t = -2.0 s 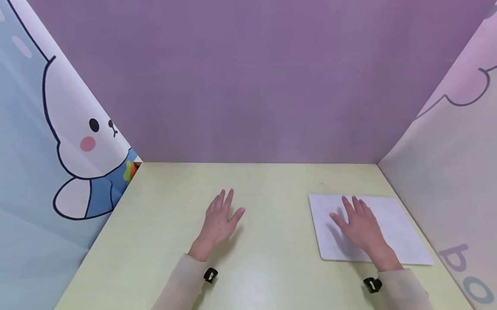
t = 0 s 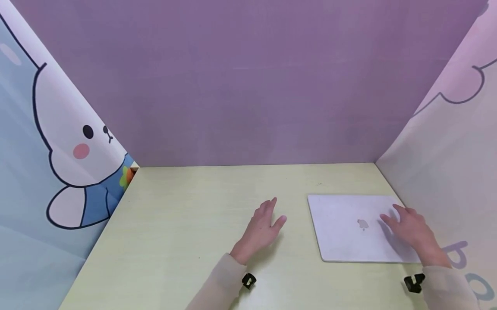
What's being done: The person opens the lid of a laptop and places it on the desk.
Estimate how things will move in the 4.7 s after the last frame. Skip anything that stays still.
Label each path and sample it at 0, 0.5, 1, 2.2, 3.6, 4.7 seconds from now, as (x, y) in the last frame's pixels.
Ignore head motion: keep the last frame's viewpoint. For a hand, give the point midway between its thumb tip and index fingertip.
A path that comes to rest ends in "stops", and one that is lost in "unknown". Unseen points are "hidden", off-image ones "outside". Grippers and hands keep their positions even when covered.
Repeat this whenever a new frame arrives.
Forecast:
silver laptop: (363, 226) (363, 226) (363, 226) (361, 226) (348, 230) (341, 229)
left hand: (278, 207) (281, 208) (287, 208) (305, 211) (306, 227) (299, 227)
right hand: (388, 210) (394, 215) (394, 219) (390, 221) (380, 227) (371, 227)

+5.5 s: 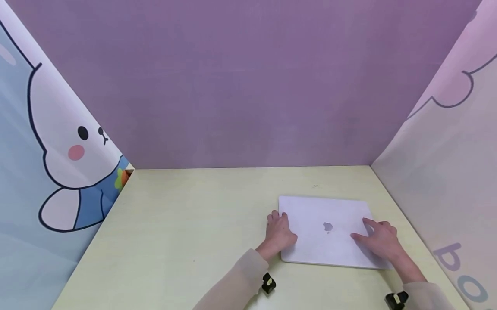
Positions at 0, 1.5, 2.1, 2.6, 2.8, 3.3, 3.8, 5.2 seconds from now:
silver laptop: (328, 230) (310, 227) (303, 227) (296, 226) (293, 226) (287, 227) (281, 227) (267, 227)
left hand: (287, 230) (269, 228) (263, 225) (256, 225) (253, 225) (248, 225) (241, 226) (227, 225)
right hand: (358, 227) (339, 225) (332, 224) (325, 224) (322, 224) (317, 224) (310, 225) (296, 226)

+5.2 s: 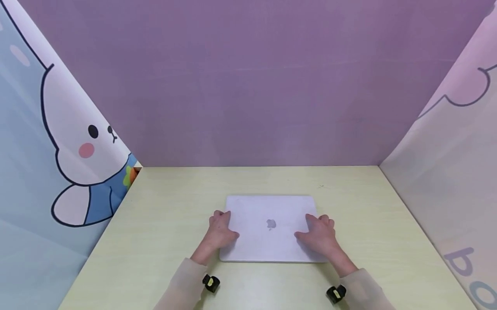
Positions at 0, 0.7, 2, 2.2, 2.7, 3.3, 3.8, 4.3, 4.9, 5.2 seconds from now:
left hand: (232, 224) (231, 226) (230, 237) unknown
right hand: (301, 226) (301, 226) (283, 242) (279, 244) (273, 249) (274, 249) (274, 250) stops

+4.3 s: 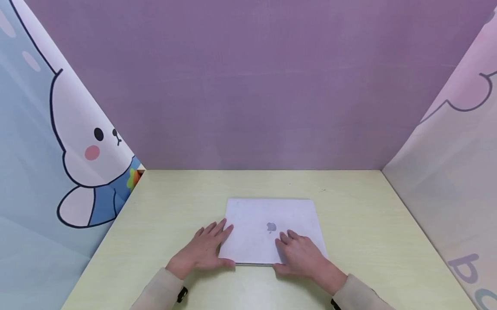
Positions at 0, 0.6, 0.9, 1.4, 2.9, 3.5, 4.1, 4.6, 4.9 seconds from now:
right hand: (275, 255) (277, 256) (278, 255) (281, 252) (281, 237) (285, 232) (286, 227) (288, 222) (287, 217)

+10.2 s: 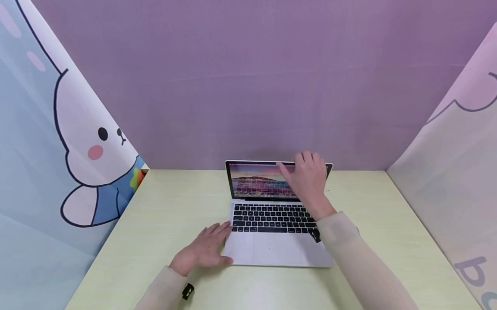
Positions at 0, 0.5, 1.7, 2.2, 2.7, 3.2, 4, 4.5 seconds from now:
right hand: (287, 166) (286, 162) (284, 155) (284, 154) (283, 151) (283, 150) (284, 152) (285, 154)

